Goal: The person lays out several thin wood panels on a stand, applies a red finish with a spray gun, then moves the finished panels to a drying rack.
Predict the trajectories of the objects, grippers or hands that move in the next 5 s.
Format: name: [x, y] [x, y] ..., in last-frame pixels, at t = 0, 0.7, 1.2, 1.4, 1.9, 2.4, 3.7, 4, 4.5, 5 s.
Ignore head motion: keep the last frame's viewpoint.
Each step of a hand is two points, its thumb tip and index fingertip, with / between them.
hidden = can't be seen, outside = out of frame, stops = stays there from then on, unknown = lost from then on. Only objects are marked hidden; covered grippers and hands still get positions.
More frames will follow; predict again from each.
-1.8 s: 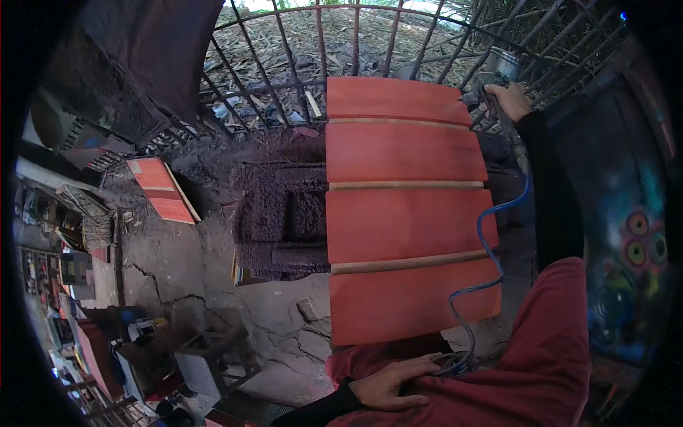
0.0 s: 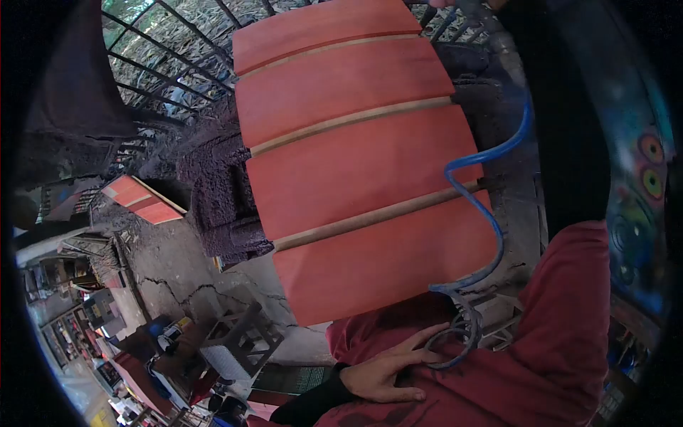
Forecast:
metal spray gun with paint cup and blue hose: hidden outside outside outside [218, 31] outside [292, 17] [213, 54] [330, 21] [515, 27]

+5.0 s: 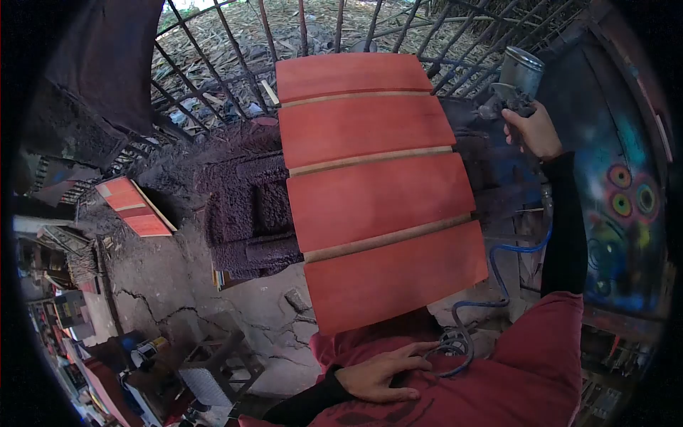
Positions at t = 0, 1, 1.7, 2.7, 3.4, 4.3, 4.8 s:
metal spray gun with paint cup and blue hose: [510, 98] [323, 105] [487, 106] [301, 156] [460, 145] [487, 169] [358, 194]
left hand: [416, 397]/[436, 369] [403, 406]/[417, 380] [413, 403]/[429, 379] [394, 414]/[410, 389] [416, 406]/[430, 381] [408, 409]/[424, 384] [381, 414]/[398, 393]
right hand: [502, 110]/[506, 111] [328, 116]/[331, 129] [480, 121]/[481, 122] [307, 180]/[308, 173] [459, 168]/[458, 148] [485, 196]/[485, 161] [362, 230]/[356, 180]

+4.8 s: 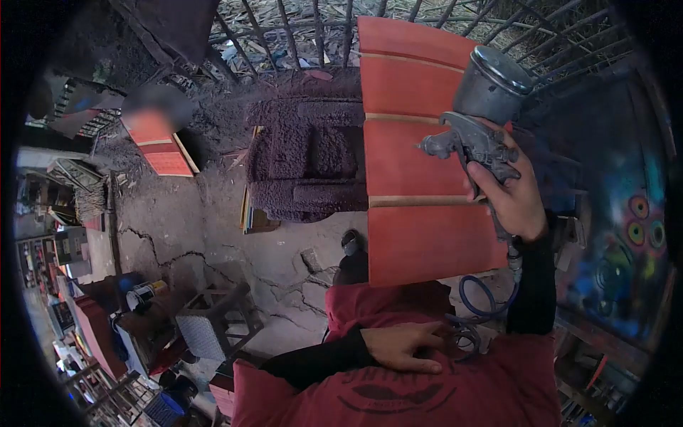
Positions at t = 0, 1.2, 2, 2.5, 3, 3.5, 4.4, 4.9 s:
metal spray gun with paint cup and blue hose: [476, 135] [580, 183] [544, 186] [472, 189] [542, 195] [581, 211] [445, 240] [527, 234]
left hand: [436, 373]/[448, 353] [510, 322]/[503, 317] [334, 312]/[336, 319] [342, 311]/[341, 313] [346, 308]/[345, 311] [346, 301]/[343, 304] [329, 315]/[332, 318] [339, 308]/[339, 311]
right hand: [475, 167]/[474, 124] [575, 200]/[578, 174] [538, 208]/[540, 176] [471, 222]/[469, 177] [538, 215]/[541, 181] [574, 226]/[579, 200] [447, 272]/[443, 222] [522, 259]/[526, 221]

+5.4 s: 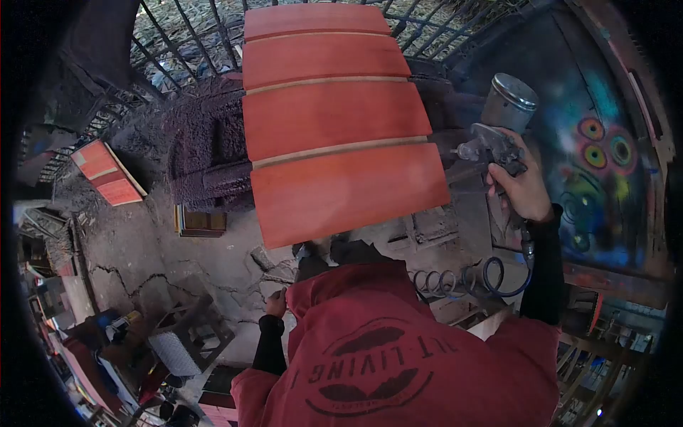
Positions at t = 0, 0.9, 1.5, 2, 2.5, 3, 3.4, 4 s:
metal spray gun with paint cup and blue hose: [495, 143] [368, 166] [346, 196] [490, 186] [519, 194] [441, 213] [340, 244] [438, 219]
left hand: [284, 288]/[284, 291] [273, 296]/[277, 299] [269, 304]/[274, 307] [299, 304]/[298, 306] [305, 320]/[303, 319] [288, 323]/[292, 325] [283, 330]/[288, 331] [286, 322]/[291, 324]
right hand: [494, 166]/[493, 132] [370, 205]/[368, 155] [349, 232]/[343, 185] [482, 210]/[484, 176] [513, 216]/[517, 182] [440, 239]/[438, 199] [350, 272]/[336, 230] [437, 243]/[432, 205]

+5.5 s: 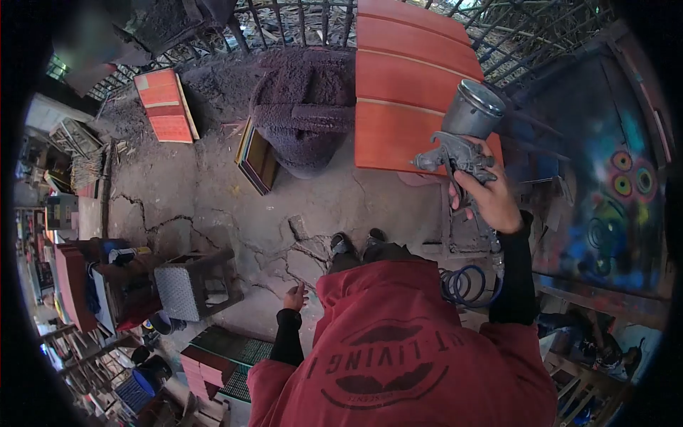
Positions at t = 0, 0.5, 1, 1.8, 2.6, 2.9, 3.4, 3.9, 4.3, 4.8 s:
metal spray gun with paint cup and blue hose: [459, 152] [479, 149] [587, 196] [566, 192] [576, 185] [576, 185] [576, 185] [576, 185] hidden hidden
board with four red wood panels: [420, 68] [420, 68] [420, 68] [420, 68] [420, 72] [418, 74] [429, 70] [479, 67] [562, 111] [578, 322]
left hand: [301, 283]/[303, 288] [301, 277]/[303, 281] [327, 263]/[321, 261] [296, 191]/[295, 196] [339, 38]/[360, 57] [345, 29]/[364, 50] [354, 20]/[370, 45] outside/[419, 16] outside/[504, 14] [617, 112]/[626, 187]
right hand: [460, 173]/[458, 140] [494, 180]/[493, 136] [582, 198]/[584, 197] [567, 198]/[570, 204] [499, 76]/[472, 76] [494, 82]/[466, 79] [507, 80]/[478, 74] [566, 125]/[539, 106] [619, 227]/[599, 186] [537, 420]/[557, 381]

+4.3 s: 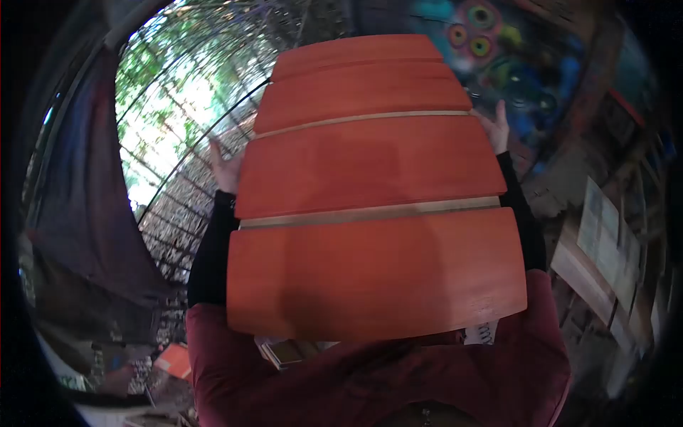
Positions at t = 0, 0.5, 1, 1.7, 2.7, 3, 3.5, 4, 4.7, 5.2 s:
board with four red wood panels: [365, 128] [545, 207] [624, 337] hidden hidden hidden [667, 219] hidden hidden hidden
pale bare plywood sheet: [608, 243] [608, 243] [608, 243] [608, 243] [608, 243] [608, 243] [608, 243] [608, 243] [630, 257] [613, 257]
left hand: [212, 141]/[263, 137] [356, 105]/[439, 128] [545, 139]/[591, 183] [615, 107]/[638, 134] unknown
right hand: [503, 100]/[457, 104] [636, 274]/[613, 240] unknown

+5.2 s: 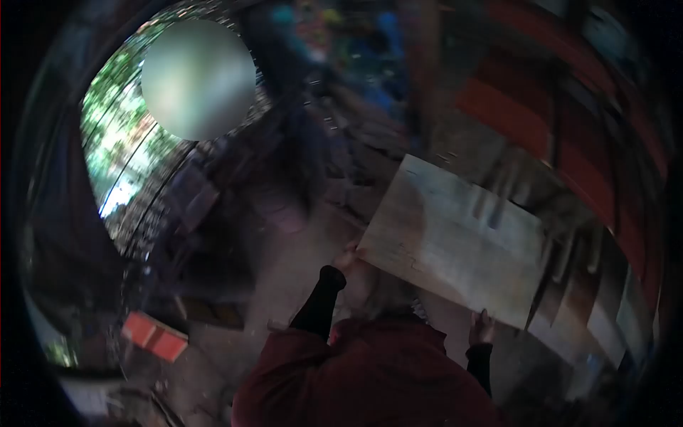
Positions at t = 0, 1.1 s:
pale bare plywood sheet: [454, 235] [204, 196]
left hand: [363, 251]/[365, 244] [286, 329]/[289, 331]
right hand: [485, 313]/[485, 307] [231, 168]/[234, 169]

